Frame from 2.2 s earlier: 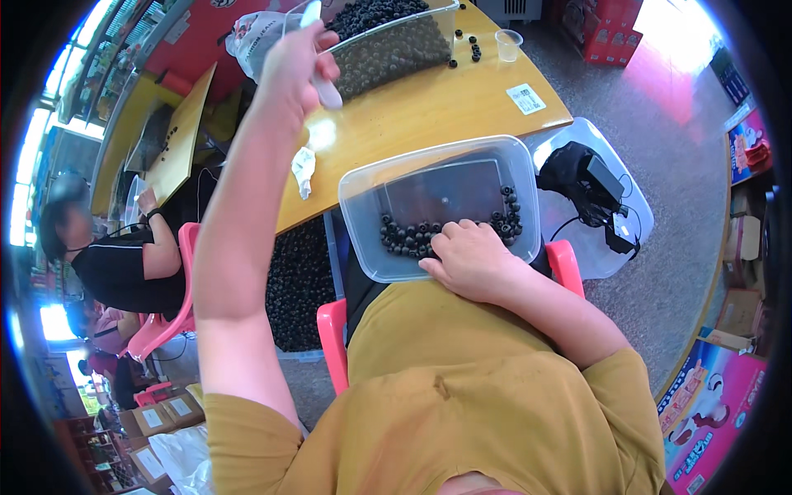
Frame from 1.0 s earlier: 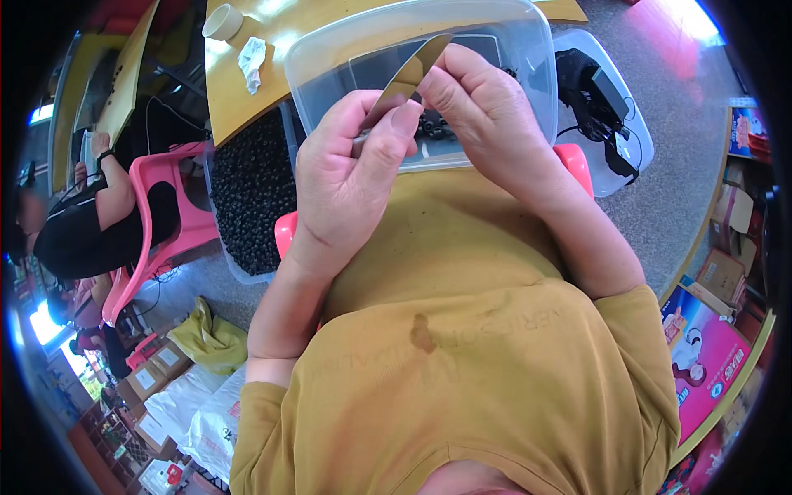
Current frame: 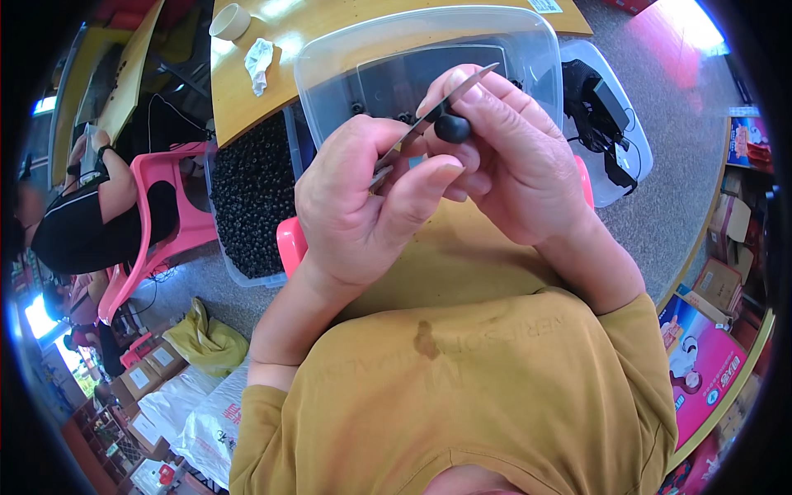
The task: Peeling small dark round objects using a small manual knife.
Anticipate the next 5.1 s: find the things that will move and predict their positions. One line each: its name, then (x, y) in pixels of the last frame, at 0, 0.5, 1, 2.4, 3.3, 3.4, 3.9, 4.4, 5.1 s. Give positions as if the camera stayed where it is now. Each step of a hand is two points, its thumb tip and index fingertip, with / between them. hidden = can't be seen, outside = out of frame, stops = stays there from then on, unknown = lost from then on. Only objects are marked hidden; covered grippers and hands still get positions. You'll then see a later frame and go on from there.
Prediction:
small metal knife: (421, 125) (454, 151) (445, 161) (440, 185) (447, 192) (447, 192) (436, 195) (439, 211) (445, 188)
small black round bead: (453, 127) (438, 146) (431, 154) (431, 173) (430, 174) (430, 174) (423, 180) (414, 185) (421, 168)
left hand: (452, 162)/(423, 148) (461, 164)/(416, 169) (464, 175)/(408, 179) (466, 197)/(404, 188) (456, 201)/(398, 197) (453, 200)/(398, 198) (448, 199)/(392, 201) (438, 196)/(388, 195) (447, 191)/(393, 190)
right hand: (476, 74)/(434, 109) (455, 89)/(427, 131) (446, 99)/(427, 148) (449, 116)/(421, 166) (440, 122)/(421, 167) (438, 122)/(421, 167) (431, 129)/(417, 173) (433, 137)/(407, 173) (436, 116)/(415, 154)

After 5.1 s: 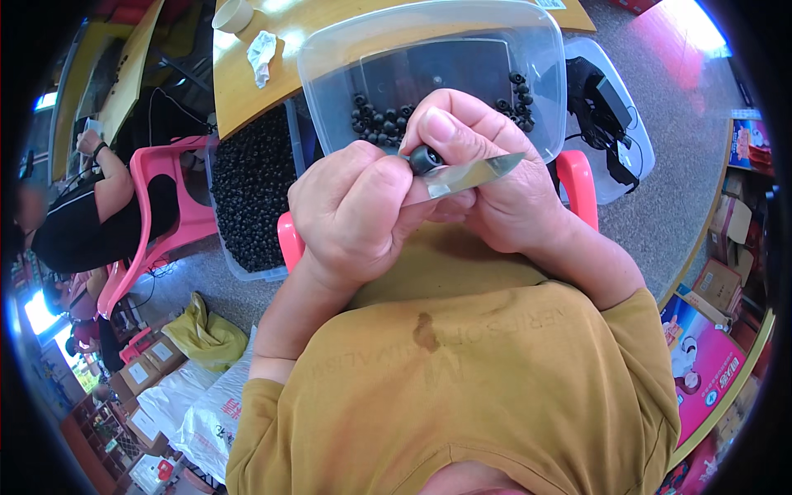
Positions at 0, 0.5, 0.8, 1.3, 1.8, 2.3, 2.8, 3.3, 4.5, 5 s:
small metal knife: (448, 181) (378, 102) outside outside (331, 32) (375, 86) (406, 109) (411, 124) (434, 149) (435, 148)
small black round bead: (424, 160) (385, 23) outside hidden hidden hidden hidden hidden hidden hidden
small black round bead: hidden hidden hidden hidden hidden (424, 114) (425, 128) (429, 132) (417, 141) (419, 141)
left hand: (451, 183)/(396, 182) (417, 118)/(404, 109) outside outside (347, 29)/(366, 44) (392, 104)/(399, 105) (445, 143)/(414, 116) (454, 170)/(399, 146) (445, 157)/(405, 163) (444, 152)/(405, 157)
right hand: (440, 108)/(419, 145) (441, 97)/(419, 113) (436, 101)/(426, 111) (424, 158)/(435, 141) (428, 150)/(438, 152) (432, 84)/(412, 94) (431, 90)/(402, 113) (440, 85)/(421, 118) (435, 91)/(416, 129) (431, 93)/(421, 120)

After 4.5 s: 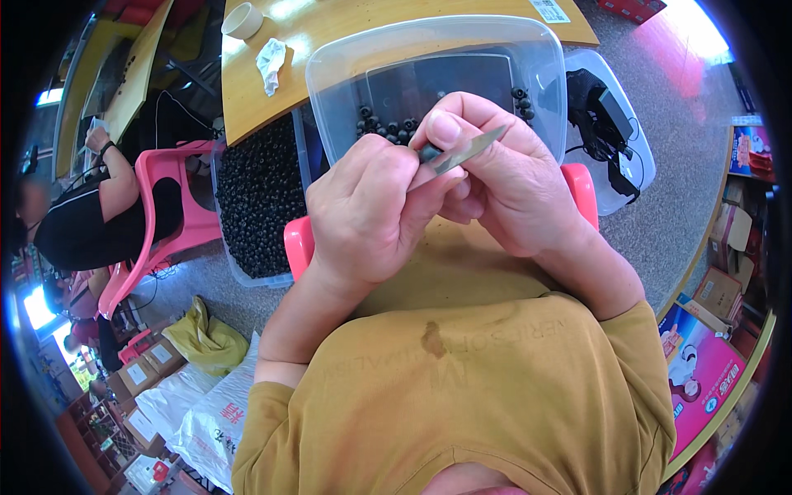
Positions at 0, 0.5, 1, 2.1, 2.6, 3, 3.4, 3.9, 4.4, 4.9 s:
small metal knife: (445, 162) (446, 161) (441, 154) (445, 149) (431, 156) (458, 188) (447, 192) (449, 222) (452, 198) (448, 196)
small black round bead: (431, 155) (432, 154) (431, 150) (434, 146) (438, 157) (438, 168) (438, 177) (429, 189) (435, 180) (437, 179)
left hand: (455, 170)/(417, 175) (454, 165)/(417, 169) (452, 161)/(415, 169) (453, 159)/(419, 169) (460, 174)/(411, 171) (451, 185)/(411, 185) (468, 202)/(411, 195) (424, 189)/(401, 197) (456, 199)/(406, 196) (475, 208)/(414, 190)
right hand: (449, 107)/(429, 143) (444, 109)/(434, 134) (442, 108)/(432, 133) (440, 108)/(429, 134) (448, 106)/(435, 137) (447, 113)/(434, 148) (448, 124)/(436, 164) (447, 150)/(430, 176) (449, 133)/(435, 169) (450, 132)/(437, 167)

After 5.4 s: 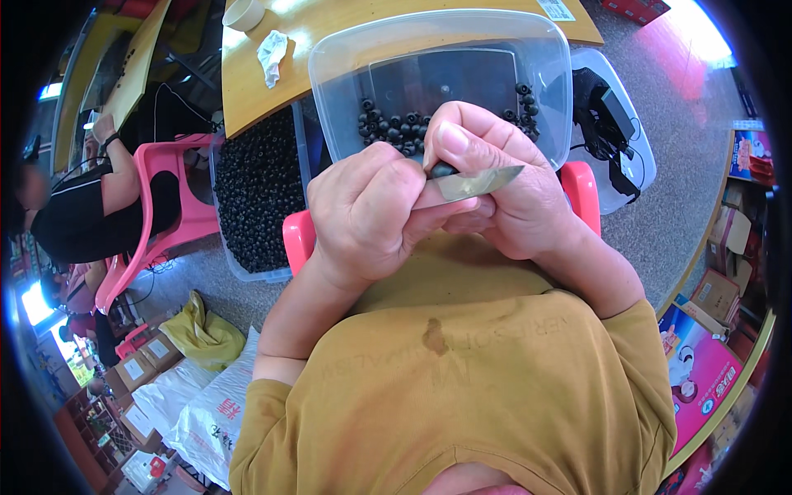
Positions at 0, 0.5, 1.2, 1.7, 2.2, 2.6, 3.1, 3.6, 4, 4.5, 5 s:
small metal knife: (453, 188) (436, 178) (411, 151) (422, 141) (422, 138) (416, 136) (405, 87) (419, 71) (415, 130) (455, 150) (422, 145)
small black round bead: (442, 172) (436, 165) (426, 148) (431, 146) (432, 142) (431, 137) (439, 107) (453, 85) (455, 120) (441, 133) outside
left hand: (475, 199)/(407, 197) (471, 188)/(417, 186) (448, 157)/(412, 165) (450, 155)/(417, 163) (447, 151)/(423, 160) (445, 147)/(421, 157) (433, 106)/(427, 111) (444, 95)/(438, 99) (456, 157)/(429, 134) (461, 157)/(430, 162) (420, 158)/(395, 175)
right hand: (453, 121)/(439, 161) (448, 121)/(436, 155) (449, 113)/(421, 132) (451, 115)/(422, 129) (453, 117)/(424, 125) (450, 112)/(426, 122) (460, 93)/(432, 101) (479, 77)/(447, 79) (486, 89)/(429, 107) (473, 100)/(424, 125) outside

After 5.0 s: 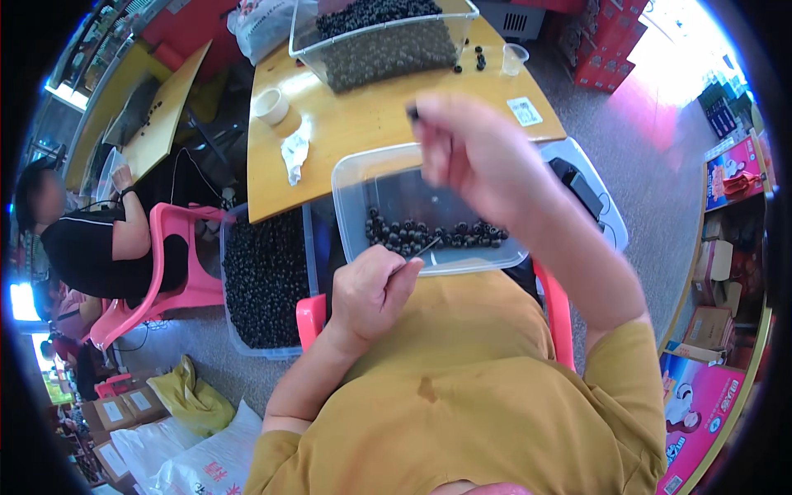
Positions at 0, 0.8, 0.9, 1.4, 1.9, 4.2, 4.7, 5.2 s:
small metal knife: (418, 252) (361, 247) (367, 253) (386, 252) (423, 281) (431, 307) (438, 318) (430, 309)
small black round bead: hidden hidden hidden (423, 247) (418, 277) (429, 292) stops
left hand: (416, 262)/(398, 275) (379, 254)/(370, 251) (382, 259)/(373, 256) (409, 263)/(390, 263) (442, 294)/(410, 283) (448, 307)/(404, 298) (442, 302)/(405, 301) (439, 297)/(401, 302)
right hand: (428, 100)/(419, 113) (448, 248)/(448, 236) (444, 252)/(445, 242) (423, 227)/(414, 250) (432, 254)/(412, 272) (430, 261)/(419, 286) stops

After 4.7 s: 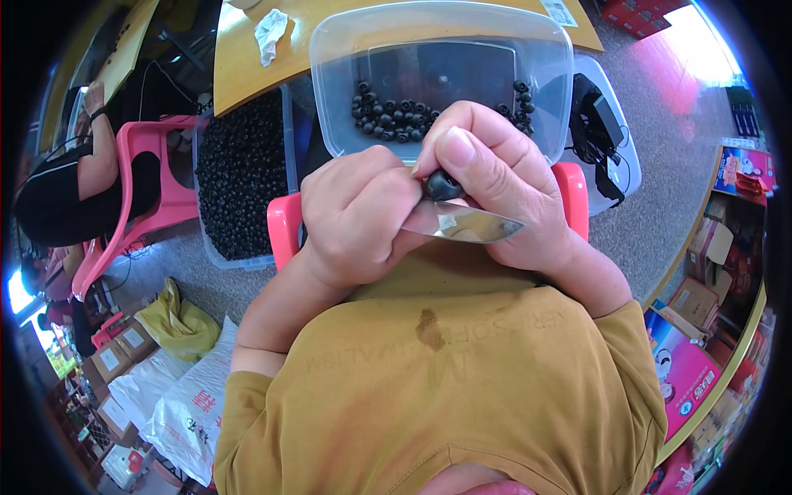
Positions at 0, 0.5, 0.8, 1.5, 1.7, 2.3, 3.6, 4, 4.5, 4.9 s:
small metal knife: (450, 223) (441, 209) (416, 178) outside hidden (279, 59) (395, 86) (373, 87) (371, 101) (396, 106)
small black round bead: (444, 186) (439, 179) (435, 155) outside hidden hidden hidden hidden hidden hidden
small black round bead: hidden hidden hidden hidden hidden hidden (452, 99) (430, 95) (438, 116) (453, 112)
left hand: (458, 200)/(404, 195) (456, 193)/(398, 196) (452, 176)/(405, 181) outside unknown
right hand: (458, 133)/(432, 170) (455, 131)/(431, 170) (453, 112)/(434, 146) (455, 96)/(439, 98) (415, 148)/(423, 133) (431, 142)/(431, 133) (468, 62)/(445, 75) (456, 116)/(401, 71) (462, 118)/(402, 76) (488, 92)/(442, 76)

